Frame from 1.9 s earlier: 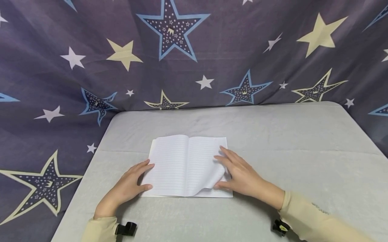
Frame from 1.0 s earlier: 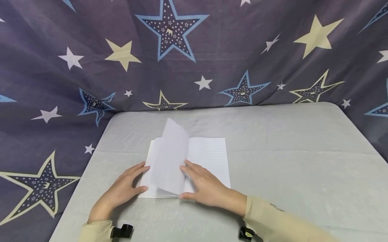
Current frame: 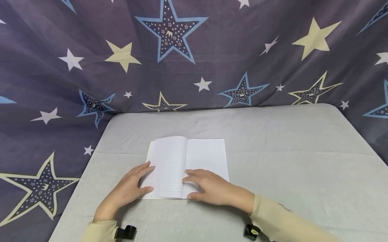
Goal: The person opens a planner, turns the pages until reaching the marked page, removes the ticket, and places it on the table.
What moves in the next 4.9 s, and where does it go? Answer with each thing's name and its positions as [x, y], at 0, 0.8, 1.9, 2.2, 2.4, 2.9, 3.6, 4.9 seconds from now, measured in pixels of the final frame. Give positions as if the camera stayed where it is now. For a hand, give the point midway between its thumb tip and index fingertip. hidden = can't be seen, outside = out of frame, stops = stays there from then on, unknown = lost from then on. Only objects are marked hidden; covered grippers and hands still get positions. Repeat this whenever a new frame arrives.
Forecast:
right hand: [183, 188] [217, 184] [213, 182] [213, 180] [209, 174] [192, 165] [173, 195] [218, 183]

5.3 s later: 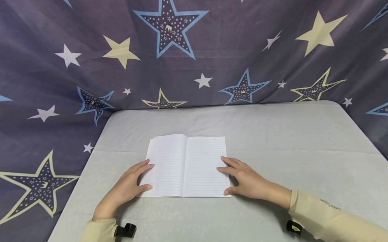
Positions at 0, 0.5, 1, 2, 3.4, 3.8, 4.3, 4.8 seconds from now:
right hand: [217, 180] [214, 178] [210, 175] [207, 167] [162, 162] [161, 176] [175, 167] [196, 152]

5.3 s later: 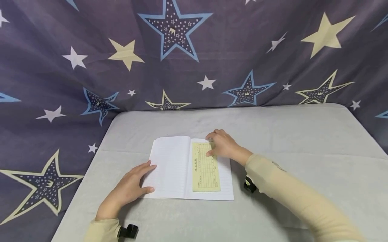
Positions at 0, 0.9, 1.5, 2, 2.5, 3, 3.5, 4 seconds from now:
yellow paper ticket: [206, 166] [206, 162] [233, 154] [256, 151] [262, 150] stops
right hand: [202, 147] [204, 140] [229, 132] [249, 130] [254, 131] [253, 136] [228, 175] unknown

